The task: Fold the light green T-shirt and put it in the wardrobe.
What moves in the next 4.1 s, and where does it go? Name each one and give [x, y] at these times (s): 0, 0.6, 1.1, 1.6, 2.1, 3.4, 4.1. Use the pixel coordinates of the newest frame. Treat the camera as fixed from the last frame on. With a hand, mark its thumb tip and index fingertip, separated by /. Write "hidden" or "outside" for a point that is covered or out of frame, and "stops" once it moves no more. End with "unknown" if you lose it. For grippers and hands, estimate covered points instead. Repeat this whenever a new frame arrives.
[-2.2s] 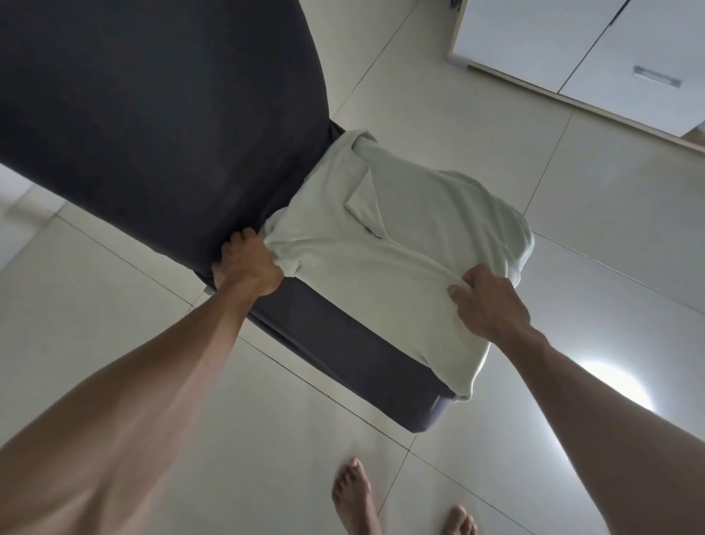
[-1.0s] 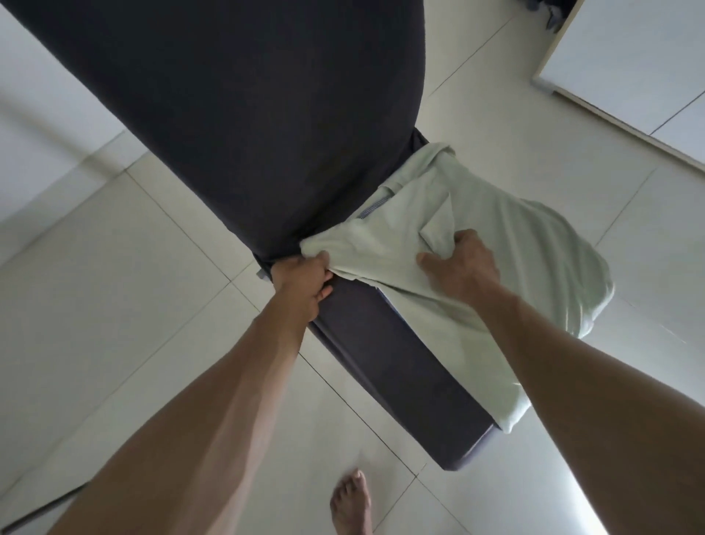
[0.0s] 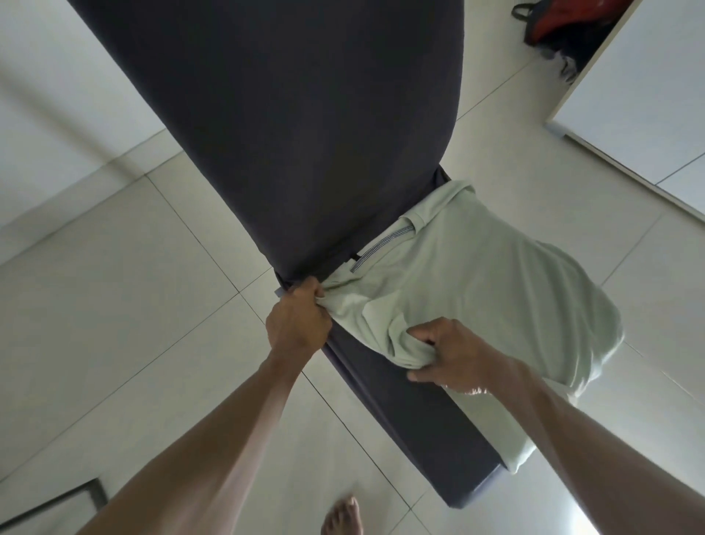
light green T-shirt: [479, 309] [473, 322] [468, 330] [471, 323] [504, 352] [505, 355] [495, 337]
left hand: [315, 306]/[321, 294] [312, 333]/[317, 319] [310, 307]/[298, 297] [464, 455]/[441, 407] [424, 424]/[428, 422] [392, 285]/[388, 269] [434, 248]/[446, 221]
right hand: [414, 377]/[424, 365] [398, 443]/[375, 439] [366, 454]/[360, 426] [545, 433]/[543, 418] [547, 530]/[534, 500] outside [610, 473]/[604, 447]

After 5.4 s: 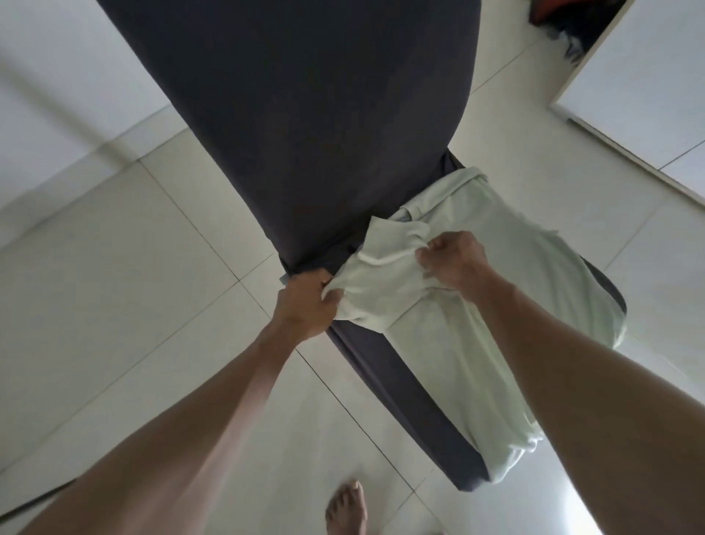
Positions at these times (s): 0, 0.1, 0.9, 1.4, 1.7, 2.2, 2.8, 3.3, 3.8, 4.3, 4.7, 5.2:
light green T-shirt: [468, 309] [464, 308] [475, 309] [487, 310] [486, 309] [473, 307] [479, 311] [482, 313] [505, 345] [497, 334] [478, 335] [477, 330]
left hand: [338, 288]/[333, 292] [334, 269]/[328, 274] [327, 257]/[310, 274] [309, 279]/[301, 276] [304, 288]/[301, 278] [296, 273]/[295, 266] [371, 293]/[341, 312] [451, 377]/[435, 381] [421, 339]/[395, 348] [353, 298]/[339, 309] [345, 291]/[327, 293] [344, 282]/[329, 274]
right hand: [421, 249]/[425, 256] [431, 229]/[434, 239] [439, 267]/[470, 240] [476, 367]/[491, 352] [463, 343]/[491, 339] [446, 224]/[454, 222] [509, 359]/[535, 345] [495, 483]/[491, 456] outside/[559, 523] [512, 366]/[516, 363] [459, 279]/[484, 261] [457, 277]/[474, 273]

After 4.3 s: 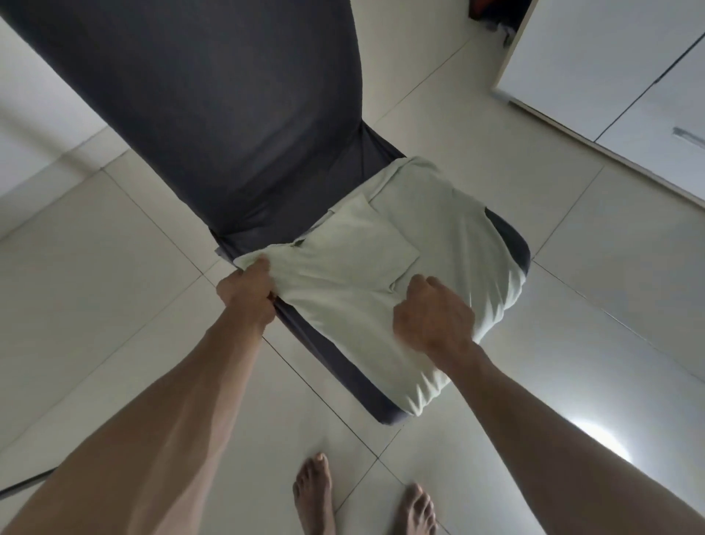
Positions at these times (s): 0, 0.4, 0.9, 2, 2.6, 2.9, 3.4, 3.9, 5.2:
light green T-shirt: [397, 274] [389, 281] [388, 277] [395, 275] [399, 262] [398, 264] [403, 265] [412, 275] [409, 265]
left hand: [268, 253]/[259, 267] [267, 252]/[250, 255] [266, 244]/[256, 241] [265, 240]/[237, 236] [296, 226]/[297, 247] [292, 250]/[281, 257] [419, 341]/[402, 290] [425, 344]/[406, 289] [467, 305]/[451, 266]
right hand: [408, 298]/[413, 296] [370, 233]/[394, 216] [367, 231]/[383, 227] [390, 216]/[409, 213] [328, 291]/[320, 275] [386, 302]/[374, 283] [454, 360]/[460, 362] [488, 391]/[485, 390] [553, 290]/[554, 287]

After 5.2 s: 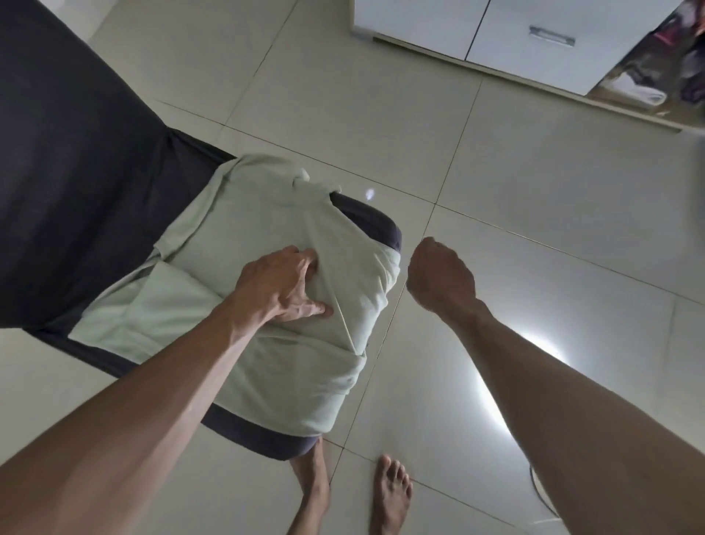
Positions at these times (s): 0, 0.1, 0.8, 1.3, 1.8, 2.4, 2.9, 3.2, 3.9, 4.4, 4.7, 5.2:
light green T-shirt: [259, 292] [262, 294] [261, 294] [276, 294] [256, 297] [263, 328] [229, 326] [226, 320] [227, 313] [211, 318] [230, 318] [228, 320]
left hand: [335, 313]/[308, 275] [335, 313]/[309, 274] [334, 273]/[308, 256] [343, 204]/[330, 206] [285, 190]/[288, 162] [188, 289]/[189, 279] [179, 329]/[148, 321] [156, 295]/[166, 298] [167, 207]/[157, 207] [155, 209]/[163, 232] [176, 222]/[168, 260] [185, 215]/[166, 211]
right hand: [422, 261]/[425, 255] [398, 278]/[400, 272] [417, 266]/[414, 247] [393, 254]/[397, 240] [407, 258]/[407, 251] [376, 369]/[378, 331] [237, 333]/[226, 303] [224, 334]/[229, 314] [203, 317]/[200, 301] [175, 279]/[202, 302] [171, 364]/[192, 346] [281, 333]/[273, 303]

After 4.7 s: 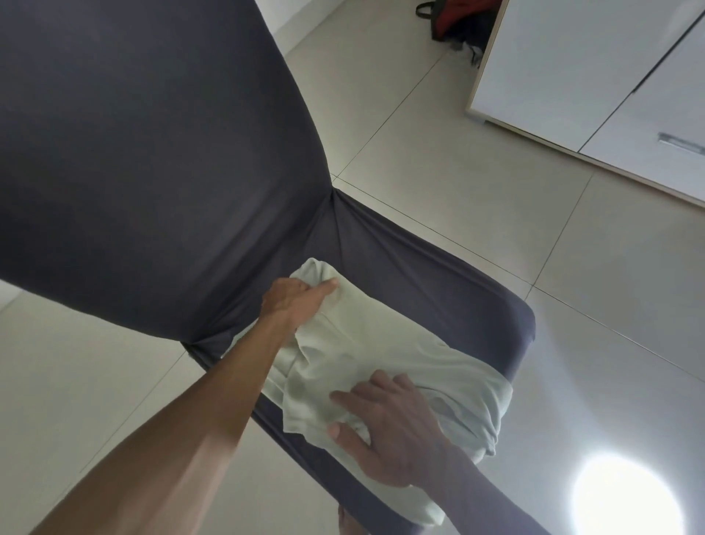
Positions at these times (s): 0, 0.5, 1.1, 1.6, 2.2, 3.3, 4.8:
left hand: [336, 276]/[313, 306] [344, 270]/[326, 263] [415, 399]/[411, 391] [378, 417]/[392, 407] [349, 453]/[341, 433] [338, 356]/[327, 350] [361, 430]/[322, 453]
right hand: [330, 421]/[333, 401] [423, 410]/[420, 377] [553, 478]/[526, 457] [489, 503]/[475, 468] [367, 443]/[356, 425] [387, 378]/[392, 372] [440, 367]/[457, 353]

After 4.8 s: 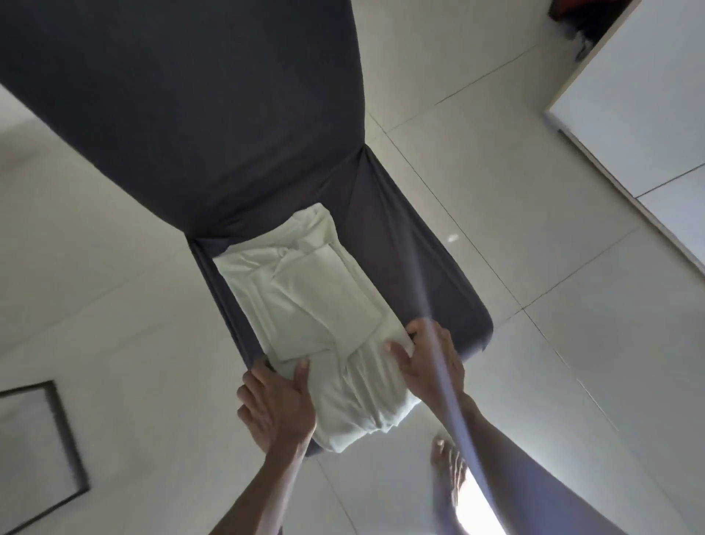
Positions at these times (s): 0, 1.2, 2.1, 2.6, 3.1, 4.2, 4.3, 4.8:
light green T-shirt: [319, 325] [342, 353] [406, 478] [340, 384] [320, 320] stops
left hand: [303, 361]/[266, 366] [396, 455]/[384, 458] outside [342, 461]/[346, 461] [228, 267]/[257, 282] [227, 251]/[228, 274] [235, 261]/[223, 282] [265, 355]/[270, 375]
right hand: [388, 338]/[408, 334] [419, 462]/[419, 434] outside [414, 416]/[412, 430] [334, 241]/[328, 260] [322, 207]/[330, 215] [326, 219]/[336, 222] [379, 282]/[391, 304]

